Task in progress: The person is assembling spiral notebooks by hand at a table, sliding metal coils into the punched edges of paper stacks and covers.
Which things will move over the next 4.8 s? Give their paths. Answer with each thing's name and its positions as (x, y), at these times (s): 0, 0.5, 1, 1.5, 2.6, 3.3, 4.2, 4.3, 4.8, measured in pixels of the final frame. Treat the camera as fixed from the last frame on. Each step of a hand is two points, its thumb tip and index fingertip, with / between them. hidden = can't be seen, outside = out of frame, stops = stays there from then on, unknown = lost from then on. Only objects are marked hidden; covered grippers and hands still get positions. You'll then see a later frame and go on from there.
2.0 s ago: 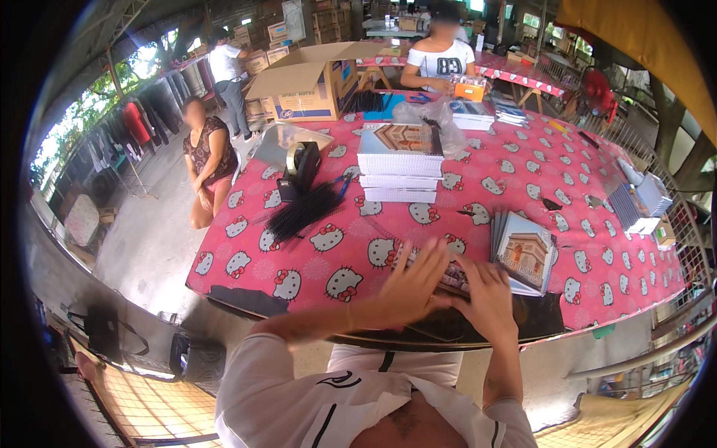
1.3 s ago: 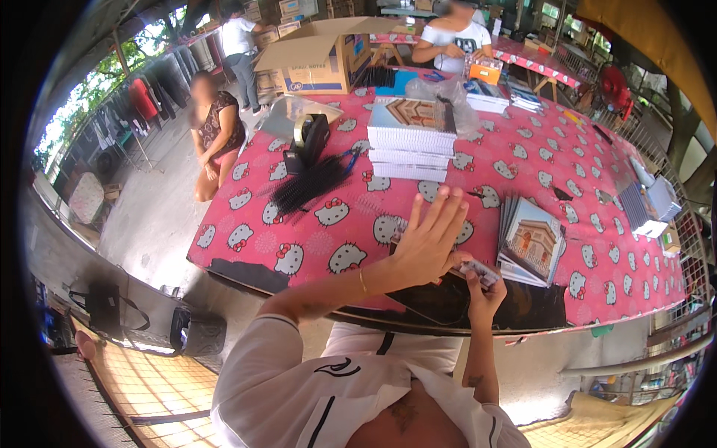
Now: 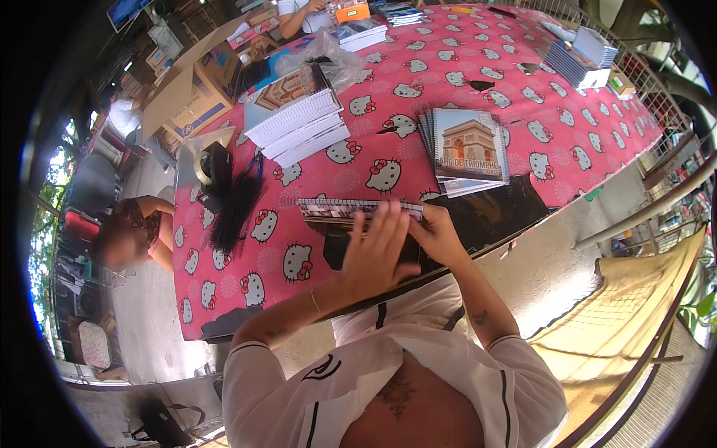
Arc de Triomphe notebook: (358, 212) (365, 211) (366, 211) (493, 124) (478, 147) stops
Arc de Triomphe notebook: (287, 94) (287, 94) (286, 92) (285, 91) (425, 179) (386, 205) (379, 204) (404, 203) (414, 202)
black spiral coil: (350, 203) (350, 204) (356, 207) (545, 126) hidden hidden hidden hidden hidden
black spiral coil: hidden hidden hidden hidden hidden hidden (287, 191) (302, 186) (318, 221)
left hand: (420, 252)/(397, 195) (406, 209)/(404, 197) (401, 217)/(395, 203) (304, 109)/(300, 93) (396, 180)/(406, 162) (349, 218)/(329, 188) (296, 196)/(293, 183) (307, 194)/(305, 182) (325, 220)/(319, 210)
right hand: (402, 221)/(398, 209) (422, 213)/(417, 202) (423, 204)/(426, 198) (518, 147)/(523, 125) (434, 209)/(439, 191) (410, 229)/(426, 189) (371, 225)/(365, 201) (345, 220)/(340, 203) (342, 209)/(341, 201)

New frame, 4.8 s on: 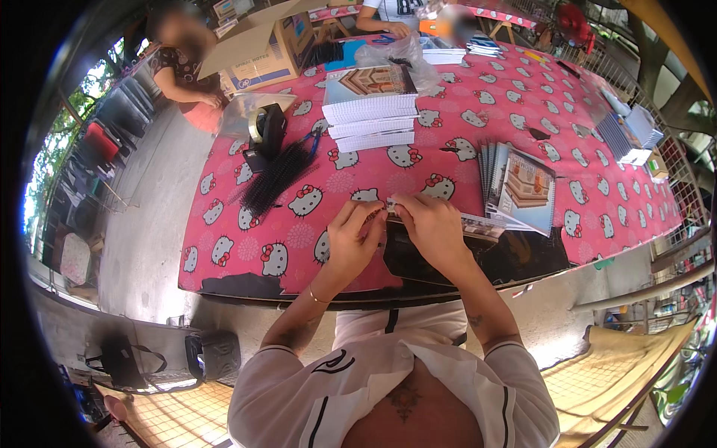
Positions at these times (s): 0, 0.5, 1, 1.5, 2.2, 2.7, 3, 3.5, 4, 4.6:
Arc de Triomphe notebook: (457, 222) (445, 220) (440, 215) (441, 214) (441, 220) (445, 217) (444, 217) (454, 223) (450, 219) (421, 222)
black spiral coil: (373, 213) (378, 205) (377, 197) (378, 195) (370, 193) (397, 203) (399, 204) (407, 207) (412, 202) (398, 207)
left hand: (379, 214)/(378, 202) (389, 212)/(391, 195) (397, 210)/(397, 187) (397, 208)/(390, 196) (420, 246)/(403, 199) (435, 245)/(420, 196) (442, 253)/(428, 198) (435, 231)/(434, 196) (446, 264)/(443, 211) (442, 272)/(440, 225)
right hand: (400, 209)/(401, 201) (405, 215)/(405, 203) (432, 215)/(428, 205) (429, 211)/(426, 204) (441, 219)/(435, 200) (443, 220)/(438, 201) (444, 223)/(442, 195) (468, 233)/(471, 215) (457, 230)/(458, 219) (452, 229)/(450, 219)

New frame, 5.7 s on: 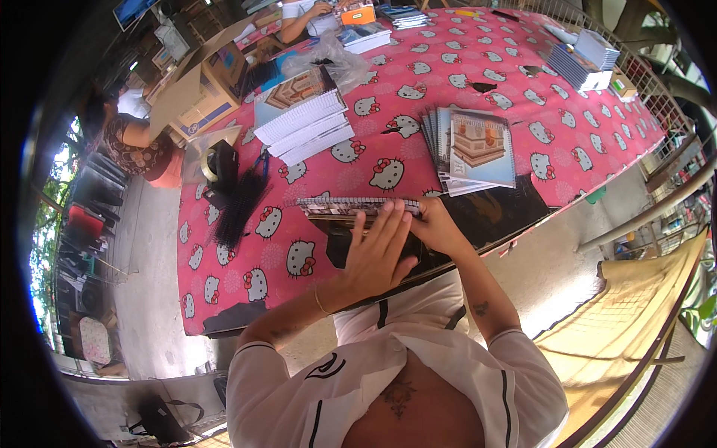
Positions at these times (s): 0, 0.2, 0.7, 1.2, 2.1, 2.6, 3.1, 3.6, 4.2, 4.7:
Arc de Triomphe notebook: (358, 209) (359, 210) (361, 208) (469, 107) (470, 141) stops
Arc de Triomphe notebook: (295, 95) (295, 95) (295, 95) (285, 96) (418, 191) (393, 210) (380, 210) (388, 209) (377, 207) (383, 204)
black spiral coil: (352, 202) (349, 204) (349, 205) (470, 107) hidden hidden hidden hidden hidden hidden
black spiral coil: hidden hidden hidden hidden hidden hidden hidden hidden (289, 217) (307, 221)
left hand: (413, 248)/(403, 206) (398, 207)/(396, 191) (399, 214)/(396, 204) (291, 111)/(291, 104) (381, 174)/(393, 161) (359, 208)/(369, 190) (244, 321)/(240, 312) (251, 191)/(244, 188) (295, 215)/(289, 204) (310, 224)/(304, 211)
right hand: (397, 216)/(395, 206) (410, 213)/(407, 202) (418, 200)/(420, 196) (484, 155)/(486, 133) (427, 218)/(432, 205) (410, 233)/(421, 200) (407, 233)/(420, 203) (419, 223)/(427, 195) (334, 221)/(325, 204) (329, 210)/(330, 206)

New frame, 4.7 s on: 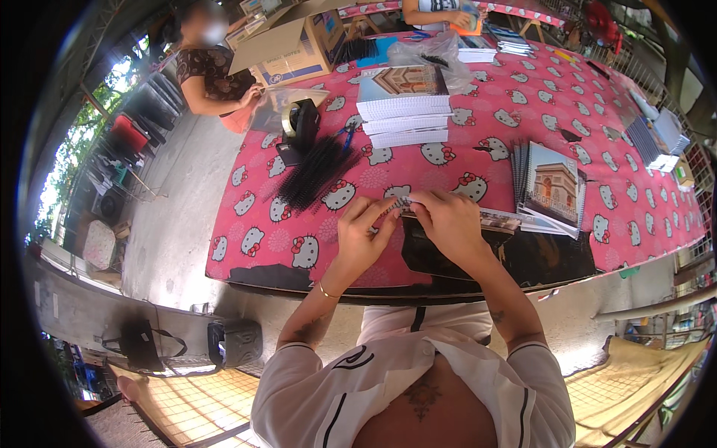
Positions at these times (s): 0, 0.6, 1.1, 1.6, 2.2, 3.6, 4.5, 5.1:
Arc de Triomphe notebook: (468, 217) (474, 216) (471, 213) (465, 214) (468, 218) (462, 221) (433, 219) (443, 215)
black spiral coil: (392, 208) (398, 207) (401, 193) (388, 189) (408, 198) (417, 199) (429, 207) (439, 207)
left hand: (393, 212)/(392, 198) (403, 206)/(399, 196) (432, 214)/(412, 176) (435, 228)/(415, 186) (446, 223)/(431, 175) (464, 268)/(467, 217) (479, 273)/(478, 216) (483, 238)/(483, 207)
right hand: (417, 205)/(420, 202) (417, 207)/(421, 202) (439, 210)/(435, 202) (440, 211)/(433, 197) (469, 222)/(463, 205) (481, 229)/(483, 220) (469, 236)/(470, 223) (487, 236)/(486, 219)

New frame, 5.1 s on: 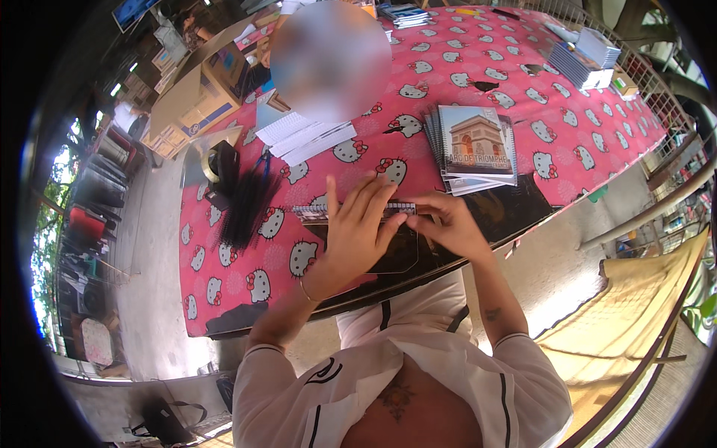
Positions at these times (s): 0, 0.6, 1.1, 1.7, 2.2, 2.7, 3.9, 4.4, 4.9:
Arc de Triomphe notebook: (356, 212) (350, 215) (480, 126) (479, 142) stops
Arc de Triomphe notebook: (272, 112) (272, 112) (276, 99) (389, 183) (380, 199) (384, 208) stops
black spiral coil: (350, 206) (342, 211) (526, 116) hidden hidden hidden hidden hidden hidden
black spiral coil: hidden hidden hidden hidden hidden (272, 209) (315, 226) (322, 214) (317, 210)
left hand: (403, 220)/(392, 190) (392, 211)/(388, 205) (296, 116)/(293, 104) (351, 167)/(359, 149) (358, 199)/(365, 177) (288, 213)/(283, 205) (318, 224)/(316, 215) (331, 218)/(326, 203) (370, 238)/(337, 205)
right hand: (409, 217)/(404, 201) (402, 204)/(414, 199) (505, 133)/(511, 111) (421, 204)/(423, 184) (409, 222)/(409, 199) (417, 220)/(423, 195) (344, 211)/(341, 204) (344, 213)/(343, 204) (365, 209)/(365, 202)

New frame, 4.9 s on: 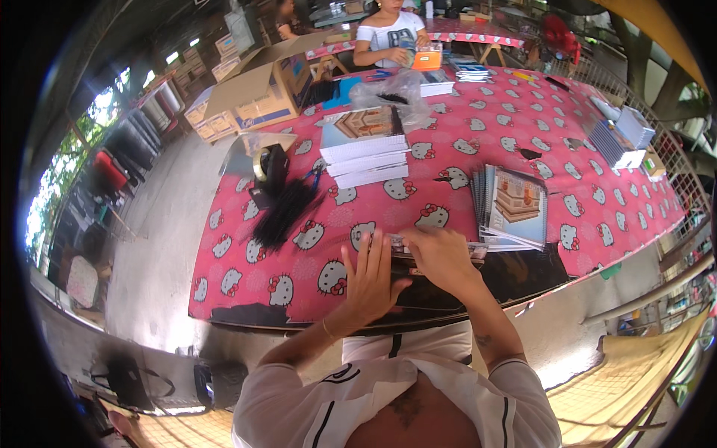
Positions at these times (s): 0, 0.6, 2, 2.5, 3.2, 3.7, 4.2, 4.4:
Arc de Triomphe notebook: (437, 248) (422, 247) (433, 253) (424, 254) (407, 248) stops
black spiral coil: (364, 235) (373, 234) (383, 233) (381, 239) (395, 236) (400, 235) (399, 237) (395, 241)
left hand: (407, 273)/(384, 235) (410, 270)/(386, 229) (427, 262)/(411, 216) (436, 266)/(419, 218) (447, 297)/(435, 242) (452, 289)/(440, 234) (445, 252)/(442, 247) (435, 261)/(438, 255)
right hand: (410, 245)/(411, 240) (423, 250)/(418, 237) (442, 258)/(442, 248) (436, 261)/(437, 249) (436, 263)/(432, 245) (437, 266)/(432, 245) (464, 260)/(461, 254) (453, 256)/(462, 251)

